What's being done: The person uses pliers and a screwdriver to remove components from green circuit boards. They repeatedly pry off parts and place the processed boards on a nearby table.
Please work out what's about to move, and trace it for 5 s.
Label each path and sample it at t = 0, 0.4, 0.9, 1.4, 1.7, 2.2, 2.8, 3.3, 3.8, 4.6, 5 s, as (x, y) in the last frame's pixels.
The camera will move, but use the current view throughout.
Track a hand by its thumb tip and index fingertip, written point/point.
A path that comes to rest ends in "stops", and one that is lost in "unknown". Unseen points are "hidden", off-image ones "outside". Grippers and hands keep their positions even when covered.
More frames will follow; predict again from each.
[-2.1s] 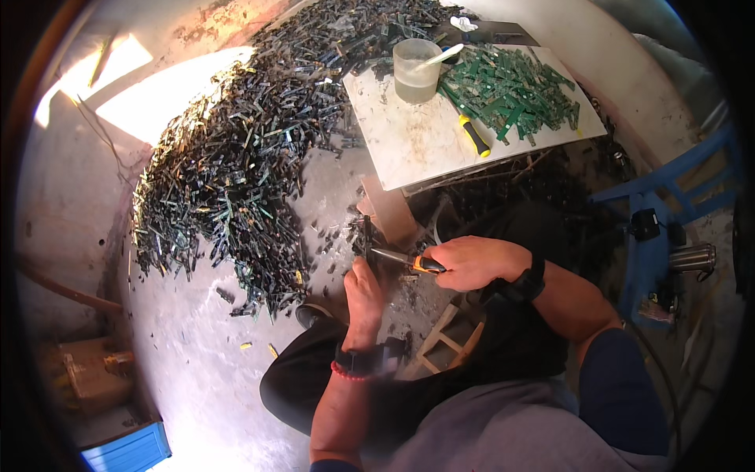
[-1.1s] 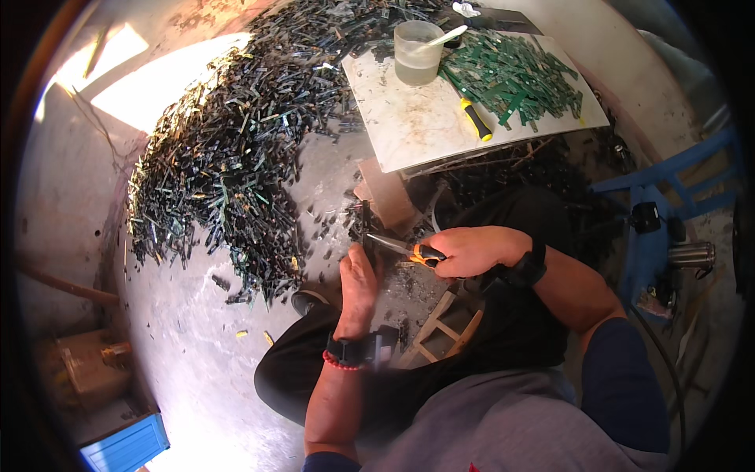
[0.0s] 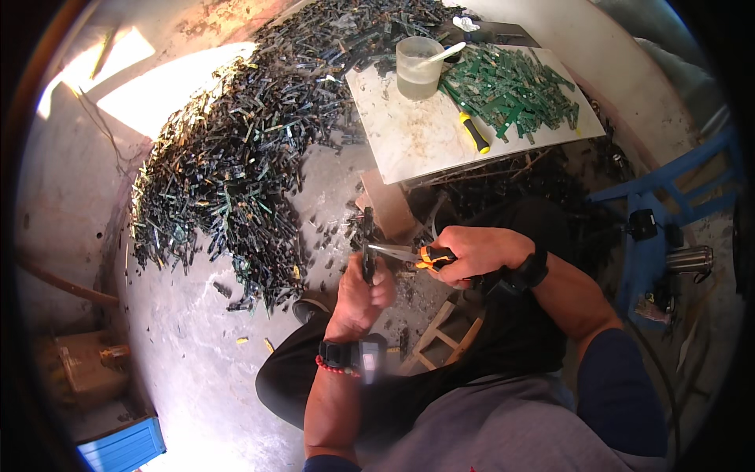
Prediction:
orange and black needle-nose pliers: (421, 257) (423, 254) (416, 260) (417, 264) (416, 265) (409, 268) (403, 268) (404, 267) (401, 271) (406, 259) (405, 254)
narrow dark circuit board strip: (368, 247) (369, 241) (364, 238) (366, 238) (366, 239) (360, 239) stops
left hand: (360, 247)/(374, 280) (357, 244)/(375, 278) (357, 245)/(371, 273) (355, 244)/(371, 270) (354, 244)/(370, 270) (350, 246)/(366, 269) (351, 244)/(369, 268) (348, 245)/(367, 268) (343, 243)/(365, 264) (345, 243)/(366, 270) (350, 245)/(370, 266)
right hand: (443, 280)/(444, 279) (442, 284)/(451, 281) (435, 283)/(423, 284) (436, 285)/(436, 293) (435, 286)/(436, 295) (426, 289)/(430, 301) (419, 288)/(416, 296) (418, 283)/(414, 295) (411, 286)/(404, 302) (424, 277)/(420, 260) (424, 271)/(422, 249)

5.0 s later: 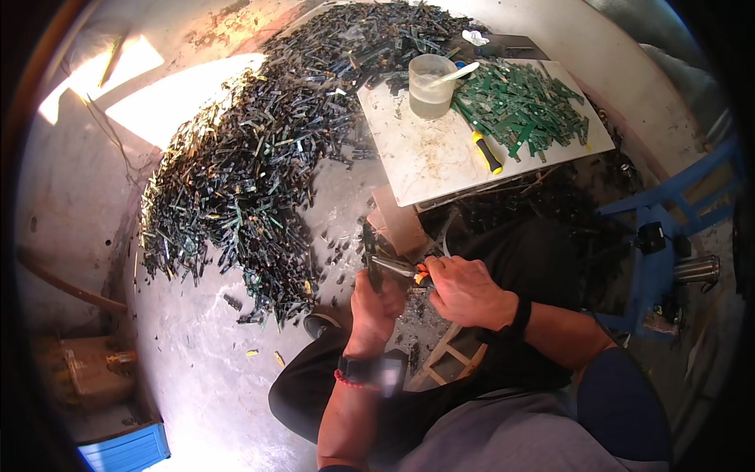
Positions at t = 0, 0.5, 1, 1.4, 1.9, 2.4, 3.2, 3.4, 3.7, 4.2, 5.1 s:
orange and black needle-nose pliers: (418, 274) (415, 275) (414, 276) (414, 274) (416, 274) (417, 262) (445, 154) stops
yellow and black screwdriver: (479, 142) (479, 142) (479, 142) (479, 142) (479, 142) (479, 142) (479, 142) (481, 146) (480, 149) (504, 171) (456, 194)
narrow dark circuit board strip: (372, 258) (369, 260) (368, 261) (368, 261) (369, 260) (373, 261) (388, 230) (396, 223) (402, 212) (409, 211) (411, 207)
left hand: (363, 266)/(383, 287) (365, 273)/(380, 286) (361, 270)/(380, 286) (361, 270)/(381, 288) (389, 278)/(378, 282) (363, 268)/(380, 292) (380, 233)/(397, 263) (387, 224)/(404, 254) (393, 215)/(412, 244) (393, 216)/(420, 244) (396, 211)/(422, 240)
right hand: (437, 291)/(435, 269) (431, 294)/(435, 275) (428, 296)/(433, 282) (435, 291)/(434, 273) (434, 289)/(435, 275) (428, 279)/(423, 265) (463, 159)/(470, 141) (494, 160)/(501, 145) (496, 168)/(504, 157) (532, 145)/(529, 145) (455, 181)/(473, 172)

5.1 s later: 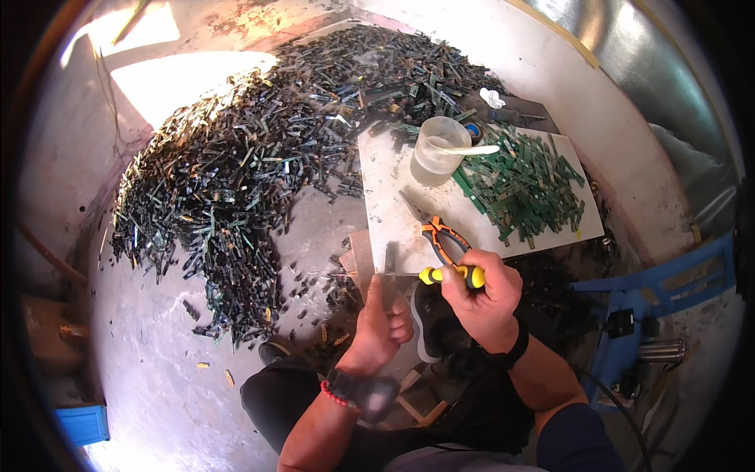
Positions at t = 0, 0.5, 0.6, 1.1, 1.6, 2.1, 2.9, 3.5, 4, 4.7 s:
yellow and black screwdriver: (439, 276) (424, 282) (423, 275) (424, 248) (435, 259) (439, 279) (417, 234) (429, 274) (432, 275) (402, 207)
left hand: (372, 275)/(393, 310) (373, 273)/(391, 309) (373, 274)/(390, 309) (375, 273)/(395, 309) (376, 272)/(397, 304) (374, 272)/(393, 308) (374, 274)/(396, 309) (376, 273)/(385, 309) (373, 274)/(396, 299) (378, 276)/(402, 284)
right hand: (442, 270)/(463, 264) (425, 270)/(440, 275) (418, 261)/(435, 267) (415, 230)/(428, 231) (437, 242)/(448, 247) (446, 263)/(459, 271) (416, 208)/(427, 209) (429, 257)/(445, 264) (388, 270)/(406, 266) (365, 198)/(387, 226)

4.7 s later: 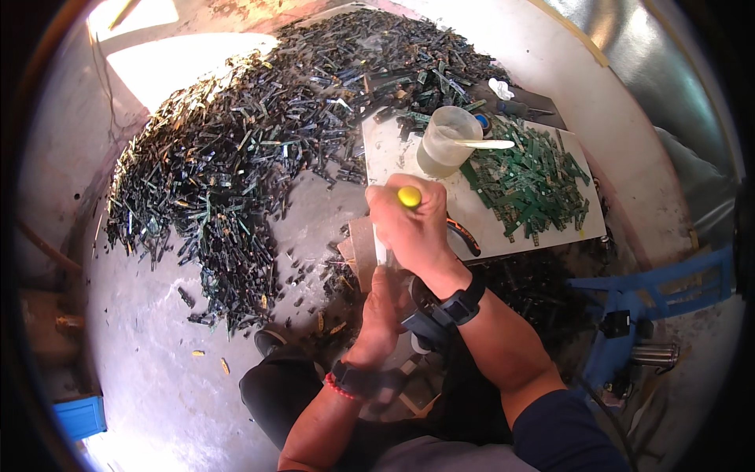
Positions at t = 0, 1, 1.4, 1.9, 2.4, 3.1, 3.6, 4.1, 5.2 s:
yellow and black screwdriver: (408, 198) (430, 240) (416, 194) (435, 232) (430, 198) (440, 217) (411, 211) (441, 203) (439, 269)
narrow dark circuit board strip: (392, 265) (392, 275) (390, 259) (392, 263) (394, 257) (389, 253) (383, 254) stops
left hand: (380, 268)/(404, 276) (380, 267)/(399, 281) (378, 266)/(402, 271) (380, 260)/(403, 263) (378, 268)/(403, 265) (375, 258)/(398, 271) (370, 262)/(401, 266) (368, 259)/(384, 291) (365, 257)/(386, 288)
right hand: (372, 189)/(394, 219) (393, 219)/(406, 245) (379, 186)/(395, 214) (393, 207)/(407, 234) (397, 181)/(406, 206) (406, 191)/(414, 215) (405, 159)/(415, 184) (409, 192)/(415, 207) (443, 276)/(461, 275)

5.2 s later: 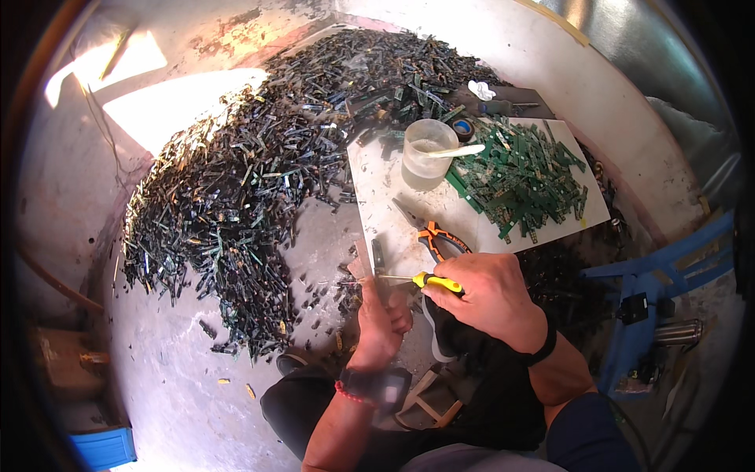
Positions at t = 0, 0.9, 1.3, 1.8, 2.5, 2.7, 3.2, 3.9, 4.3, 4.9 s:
yellow and black screwdriver: (429, 281) (412, 288) (426, 287) (431, 293) (418, 310) (419, 311) (407, 313) (403, 299) (420, 305) (427, 291)
left hand: (366, 276)/(389, 304) (363, 276)/(389, 302) (364, 276)/(388, 303) (363, 277)/(388, 304) (364, 278)/(387, 302) (365, 279)/(389, 304) (360, 281)/(392, 281) (364, 279)/(389, 294) (364, 277)/(390, 302) (360, 276)/(389, 301)
right hand: (434, 287)/(451, 285) (435, 306)/(436, 301) (431, 291)/(428, 283) (438, 297)/(435, 291) (427, 317)/(418, 303) (428, 321)/(420, 305) (414, 320)/(409, 306) (419, 317)/(407, 298) (427, 313)/(413, 294) (436, 296)/(421, 285)

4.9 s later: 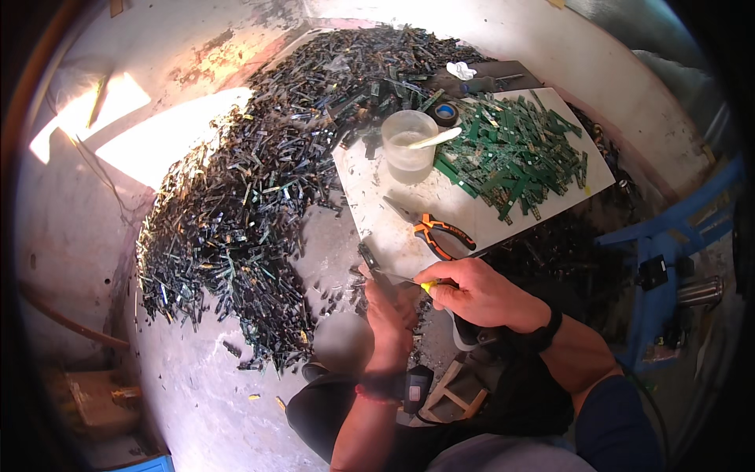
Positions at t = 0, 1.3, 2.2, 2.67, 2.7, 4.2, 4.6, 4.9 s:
yellow and black screwdriver: (429, 286) (442, 276) (462, 205) (458, 211) (458, 210) (403, 353) (405, 339) (409, 350)
narrow dark circuit board strip: (375, 269) (377, 270) (382, 281) (370, 291) (370, 291) (362, 291) stops
left hand: (364, 279)/(396, 300) (363, 280)/(390, 304) (372, 288)/(396, 319) (361, 298)/(384, 328) (360, 298)/(384, 328) (350, 303)/(378, 308) (345, 301)/(375, 318) (347, 299)/(378, 315)
right hand: (439, 290)/(423, 281) (450, 278)/(437, 273) (467, 210)/(463, 195) (455, 222)/(461, 209) (457, 219)/(462, 207) (398, 344)/(399, 357) (403, 343)/(406, 335) (405, 340)/(401, 354)

